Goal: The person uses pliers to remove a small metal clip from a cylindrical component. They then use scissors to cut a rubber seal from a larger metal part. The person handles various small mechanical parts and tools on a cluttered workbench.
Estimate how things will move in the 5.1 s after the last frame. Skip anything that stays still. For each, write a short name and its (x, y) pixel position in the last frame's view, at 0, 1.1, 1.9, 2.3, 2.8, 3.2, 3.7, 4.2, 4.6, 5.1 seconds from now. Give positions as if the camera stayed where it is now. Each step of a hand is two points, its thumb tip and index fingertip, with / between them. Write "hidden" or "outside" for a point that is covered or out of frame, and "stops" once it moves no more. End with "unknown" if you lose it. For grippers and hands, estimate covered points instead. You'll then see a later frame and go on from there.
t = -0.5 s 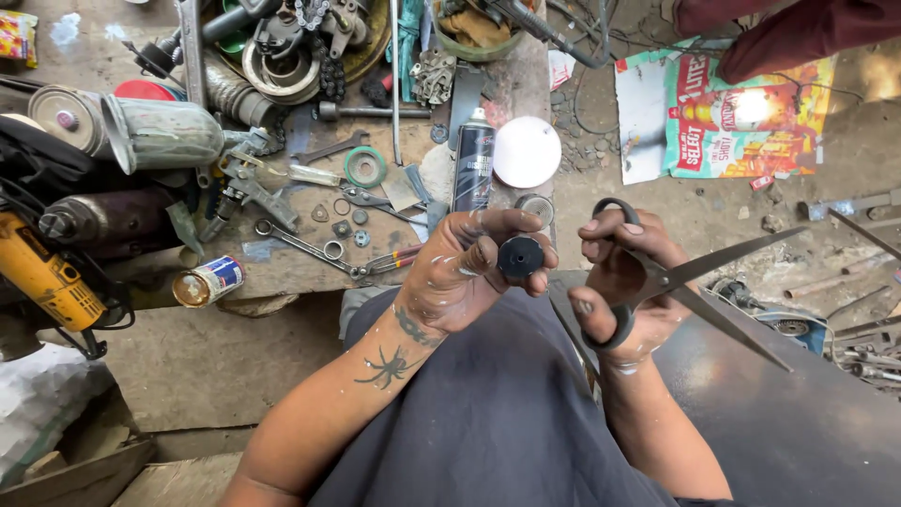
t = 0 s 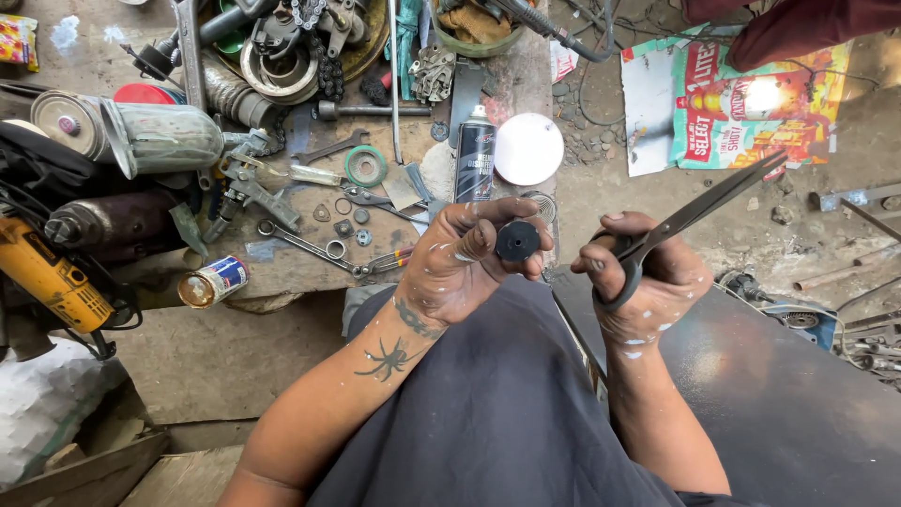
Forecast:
black-handled scissors: (648, 242) (408, 224) (366, 193) stops
small round metal part with black rubber seal: (517, 242) (253, 291) (324, 284) (390, 282) (409, 272) (411, 251) (411, 252) (412, 251) (408, 253) (409, 265)
left hand: (486, 230)/(532, 206) (225, 302)/(242, 269) (297, 278)/(323, 259) (376, 264)/(404, 249) (393, 246)/(413, 238) (391, 244)/(409, 229) (392, 250)/(405, 232) (396, 247)/(409, 233) (392, 253)/(408, 234) (417, 264)/(421, 248)
right hand: (582, 254)/(612, 225) (417, 266)/(429, 263) (333, 276)/(329, 250) (378, 309)/(379, 292) (391, 293)/(409, 283) (390, 269)/(418, 261) (389, 272)/(415, 262) (389, 273)/(408, 260) (391, 272)/(403, 262) (404, 280)/(401, 276)

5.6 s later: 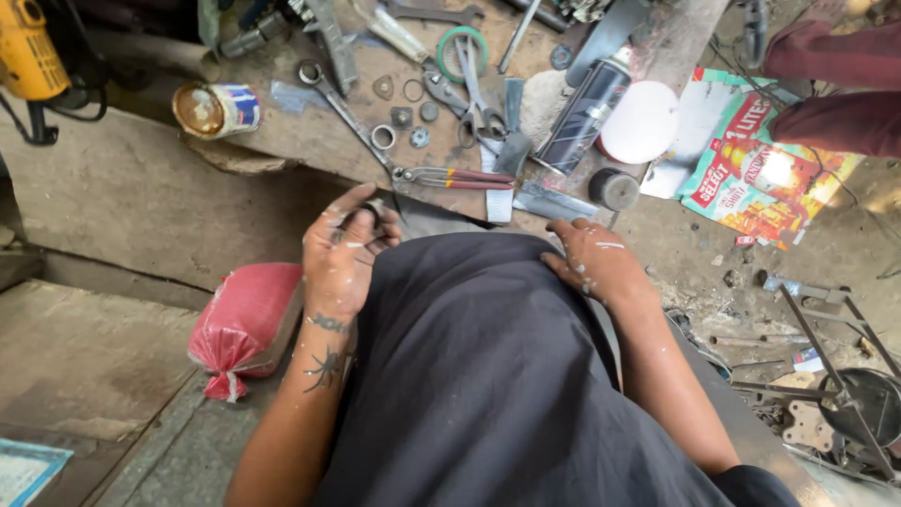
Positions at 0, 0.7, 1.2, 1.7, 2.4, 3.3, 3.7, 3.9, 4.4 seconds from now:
small round metal part with black rubber seal: (369, 217) (339, 214) (356, 196) (351, 200) (310, 197) (372, 228) (365, 244) (361, 254) (353, 273)
left hand: (368, 214)/(370, 189) (320, 198)/(333, 197) (349, 179)/(359, 188) (348, 172)/(353, 165) (314, 190)/(316, 185) (376, 227)/(373, 223) (386, 225)/(381, 218) (375, 240)/(365, 236) (352, 275)/(348, 270)
right hand: (551, 258)/(554, 232) (521, 251)/(521, 223) (518, 244)/(520, 217) (482, 226)/(481, 202) (454, 179)/(467, 166) (411, 225)/(420, 236) (397, 196)/(421, 207) (409, 185)/(426, 191) (431, 179)/(449, 189)

